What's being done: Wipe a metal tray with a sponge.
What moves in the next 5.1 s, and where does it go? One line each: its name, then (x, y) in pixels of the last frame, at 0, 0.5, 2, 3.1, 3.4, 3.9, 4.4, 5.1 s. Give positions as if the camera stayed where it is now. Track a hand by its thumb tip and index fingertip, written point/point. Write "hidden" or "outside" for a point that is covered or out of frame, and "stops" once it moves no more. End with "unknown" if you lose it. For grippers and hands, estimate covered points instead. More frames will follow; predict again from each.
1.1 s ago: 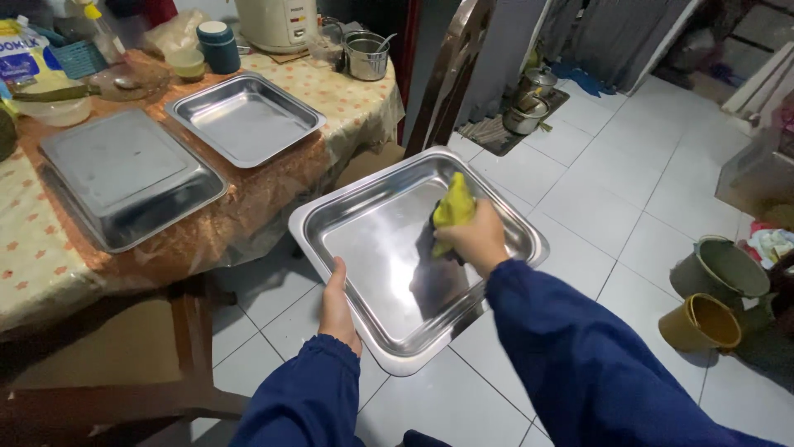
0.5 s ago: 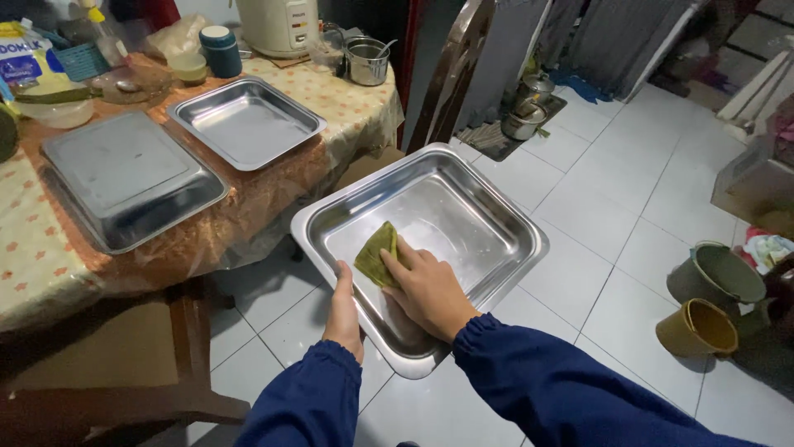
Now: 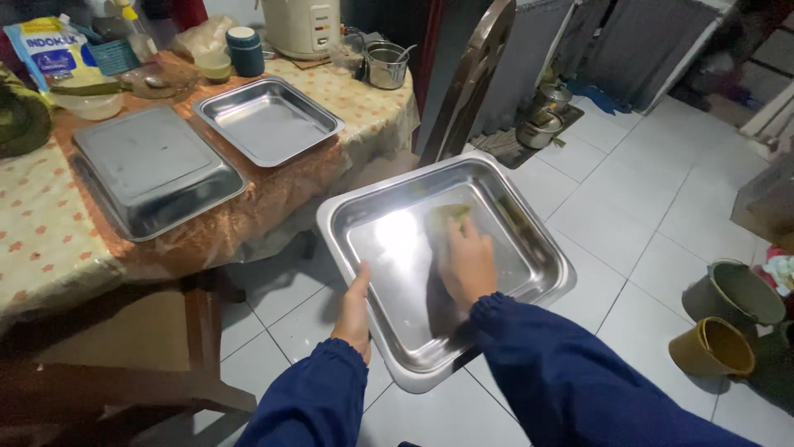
rectangular stainless steel tray: (444, 267) (431, 262) (412, 249) (364, 231) (365, 236) (367, 220) (379, 244) (388, 261)
yellow-green sponge: (449, 223) (409, 244) (343, 261) (420, 260) (457, 239) (363, 290) (448, 226) (449, 225)
left hand: (362, 264)/(367, 271) (334, 267)/(352, 271) (310, 253)/(343, 255) (283, 253)/(297, 263) (282, 249)/(299, 258) (284, 249)/(303, 257) (292, 263)/(302, 278) (294, 276)/(305, 292)
right hand: (444, 248)/(453, 219) (423, 279)/(405, 251) (361, 296)/(336, 269) (434, 279)/(429, 275) (466, 258)/(461, 252) (382, 319)/(363, 303) (450, 243)/(440, 232) (453, 250)/(439, 231)

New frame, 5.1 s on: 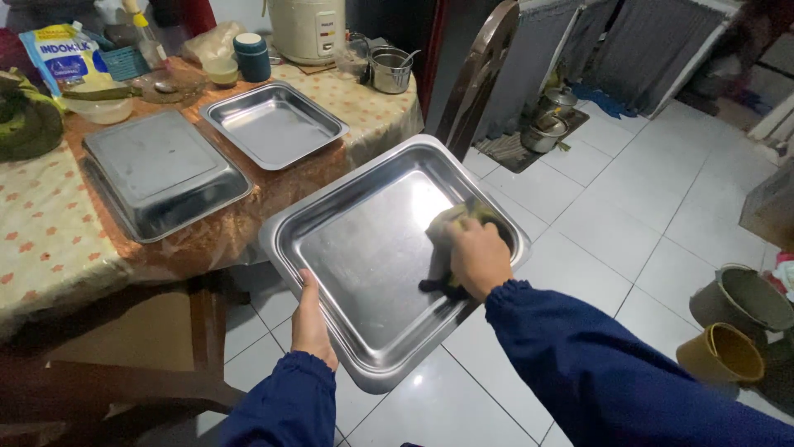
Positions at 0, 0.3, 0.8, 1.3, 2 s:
rectangular stainless steel tray: (393, 258) (410, 259) (404, 266) (439, 285) (424, 292)
yellow-green sponge: (454, 223) (381, 254) (455, 211) (352, 255) (428, 219)
left hand: (302, 270)/(311, 288) (318, 265)/(338, 278) (309, 268)/(321, 284) (352, 277)/(366, 281) (344, 287)/(350, 293)
right hand: (458, 249)/(445, 229) (393, 279)/(376, 260) (450, 238)/(436, 220) (364, 279)/(353, 254) (431, 243)/(427, 222)

